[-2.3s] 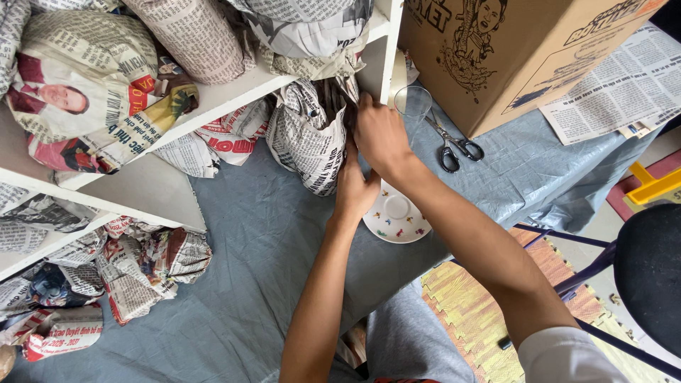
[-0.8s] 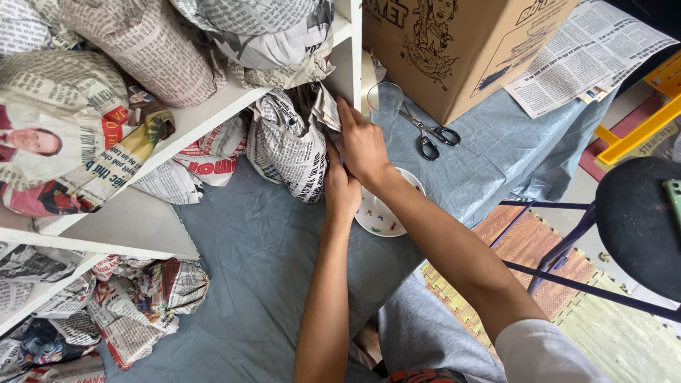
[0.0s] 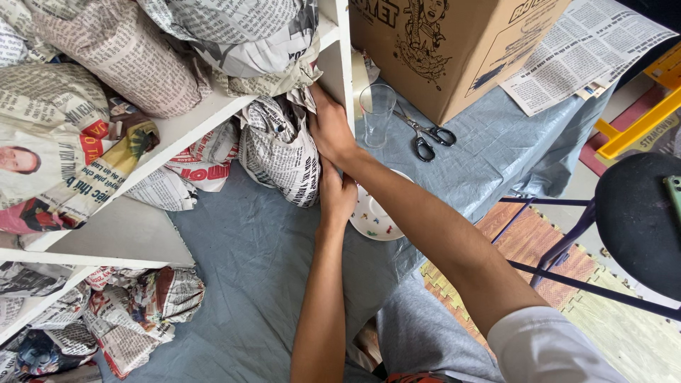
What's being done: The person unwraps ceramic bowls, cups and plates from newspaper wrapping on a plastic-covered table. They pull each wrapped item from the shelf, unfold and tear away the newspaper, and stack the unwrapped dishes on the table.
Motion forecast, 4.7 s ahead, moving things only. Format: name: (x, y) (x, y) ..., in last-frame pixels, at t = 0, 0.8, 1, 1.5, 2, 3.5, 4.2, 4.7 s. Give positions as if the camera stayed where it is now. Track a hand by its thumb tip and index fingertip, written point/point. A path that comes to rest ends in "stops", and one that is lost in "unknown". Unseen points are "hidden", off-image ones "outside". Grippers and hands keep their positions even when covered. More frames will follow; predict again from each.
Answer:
white saucer with colorful motifs: (381, 206) (378, 195) (346, 219) (166, 369) outside outside outside outside
crumpled newspaper sheet: (302, 98) (291, 79) stops
left hand: (349, 167)/(330, 140) (352, 187)/(358, 162) (320, 220)/(320, 192) (152, 377)/(151, 356) outside outside outside outside
right hand: (316, 110)/(309, 77) (394, 175)/(388, 157) (368, 194)/(364, 185) (198, 302)/(195, 297) (124, 375)/(124, 371) outside/(95, 382) outside outside/(110, 359)

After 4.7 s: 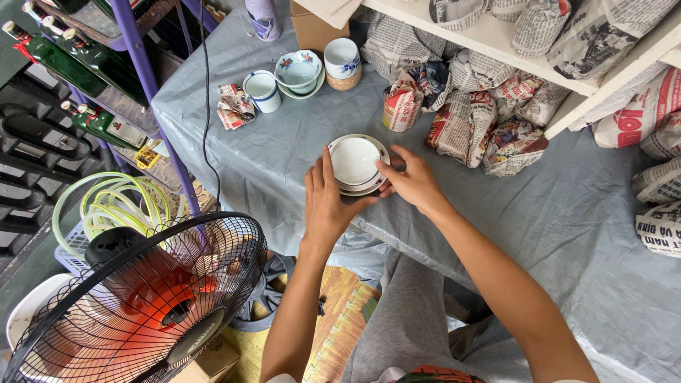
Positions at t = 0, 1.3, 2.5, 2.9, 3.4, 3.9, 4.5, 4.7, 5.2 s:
white saucer with colorful motifs: (360, 170) (328, 135) stops
stack of small white dishes: (355, 162) (324, 127) stops
small newspaper-wrapped dish: (515, 147) (515, 147) (556, 237) (548, 268) (539, 288) (552, 280) (549, 271) (549, 267) (560, 272)
left hand: (375, 203)/(321, 147) (452, 178)/(452, 148) (537, 258)/(538, 201) (525, 297)/(537, 234) (536, 308)/(552, 264) (529, 303)/(540, 239) (512, 264)/(513, 255) (489, 258)/(487, 255) (519, 292)/(511, 286)
right hand: (377, 163)/(390, 147) (472, 179)/(479, 160) (540, 266)/(614, 230) (564, 301)/(577, 279) (540, 298)/(549, 285) (564, 290)/(565, 277) (647, 287)/(647, 273) (647, 290)/(648, 278) (638, 298)/(676, 292)

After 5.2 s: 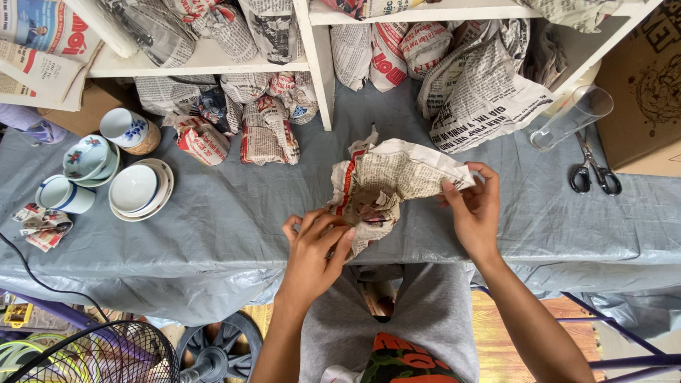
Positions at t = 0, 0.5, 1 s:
left hand: (354, 233)/(350, 232) (378, 236)/(374, 230) (376, 253)/(383, 243)
right hand: (446, 184)/(465, 164) (399, 223)/(378, 201) (381, 212)/(363, 193)

